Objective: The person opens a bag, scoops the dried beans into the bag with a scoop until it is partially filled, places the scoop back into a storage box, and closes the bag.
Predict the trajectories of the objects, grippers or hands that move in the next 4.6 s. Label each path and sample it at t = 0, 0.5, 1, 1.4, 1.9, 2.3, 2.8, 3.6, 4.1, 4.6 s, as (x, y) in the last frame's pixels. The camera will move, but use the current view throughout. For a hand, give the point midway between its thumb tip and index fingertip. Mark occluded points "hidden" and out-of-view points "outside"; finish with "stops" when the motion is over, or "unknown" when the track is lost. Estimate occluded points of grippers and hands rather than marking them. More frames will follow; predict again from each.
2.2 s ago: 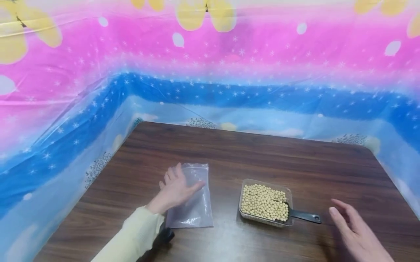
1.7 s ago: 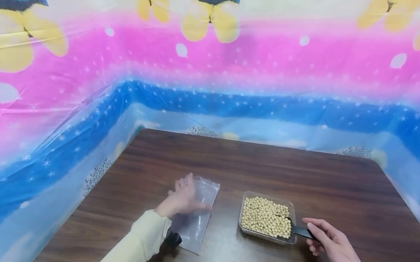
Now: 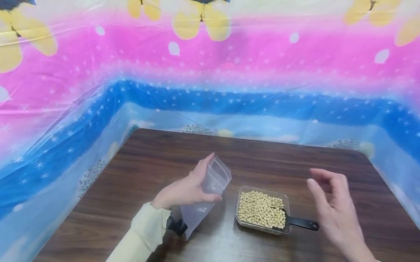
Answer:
clear plastic zip bag: (209, 191) (227, 184) (225, 180) (227, 183) (229, 189) (218, 188) (216, 185) (211, 188) (216, 191) (220, 194)
black plastic scoop: (289, 221) (289, 221) (289, 221) (289, 221) (289, 221) (289, 221) (290, 220) (288, 211) (295, 204) (296, 177)
left hand: (214, 173) (224, 176) (226, 176) (228, 177) (233, 180) (222, 173) (218, 168) (213, 173) (218, 177) (224, 179)
right hand: (301, 174) (236, 174) (232, 176) (237, 178) (242, 181) (290, 179) (297, 212) (303, 202) (309, 199) (312, 172)

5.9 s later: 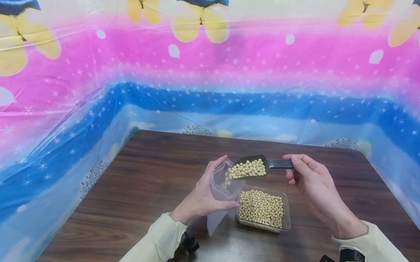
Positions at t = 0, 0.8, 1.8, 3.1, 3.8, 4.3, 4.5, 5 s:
black plastic scoop: (260, 165) (264, 165) (266, 166) (274, 204) (286, 182) (272, 166) (267, 165) (266, 167)
right hand: (279, 156) (282, 154) (281, 154) (283, 193) (295, 176) (282, 159) (276, 156) (270, 154)

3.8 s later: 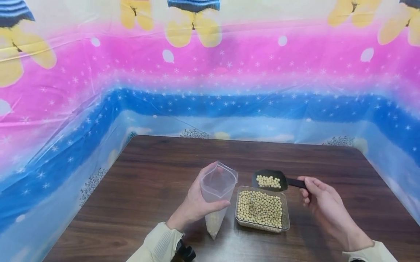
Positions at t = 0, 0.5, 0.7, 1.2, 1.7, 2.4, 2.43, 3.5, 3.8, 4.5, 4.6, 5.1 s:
black plastic scoop: (280, 181) (258, 166) (251, 166) (248, 167) (276, 173) (272, 205) (272, 205) (291, 187) (287, 167) (251, 163) (251, 164) (282, 174)
right hand: (292, 175) (277, 159) (271, 156) (265, 155) (290, 161) (282, 193) (282, 193) (301, 180) (302, 165) (270, 153) (269, 153) (296, 161)

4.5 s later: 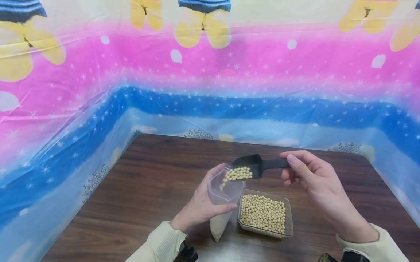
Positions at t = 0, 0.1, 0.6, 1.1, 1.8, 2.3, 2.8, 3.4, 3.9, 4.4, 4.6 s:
black plastic scoop: (257, 166) (257, 167) (288, 179) (284, 208) (274, 213) (279, 209) (291, 188) (262, 162) (254, 167) (289, 189) (293, 206)
right hand: (277, 157) (276, 157) (303, 166) (292, 191) (287, 204) (293, 202) (305, 184) (283, 156) (274, 156) (303, 178) (296, 192)

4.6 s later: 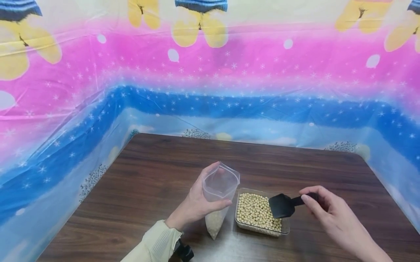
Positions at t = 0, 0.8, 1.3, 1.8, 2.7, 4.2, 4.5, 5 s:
black plastic scoop: (289, 205) (276, 210) (283, 205) (288, 176) (260, 167) (277, 212) (281, 205) (286, 173)
right hand: (292, 191) (287, 198) (295, 196) (303, 171) (281, 156) (289, 202) (296, 196) (303, 169)

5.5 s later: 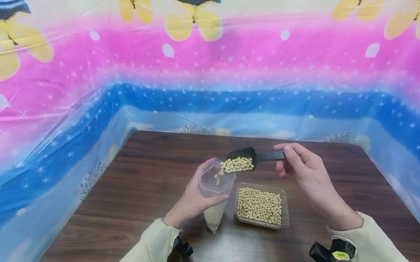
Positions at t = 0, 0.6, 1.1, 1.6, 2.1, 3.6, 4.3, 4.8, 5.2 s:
black plastic scoop: (251, 158) (270, 157) (288, 207) (279, 209) (281, 203) (249, 156) (287, 201) (278, 209) (272, 210)
right hand: (272, 149) (291, 147) (289, 190) (292, 197) (296, 195) (269, 147) (292, 184) (291, 199) (287, 202)

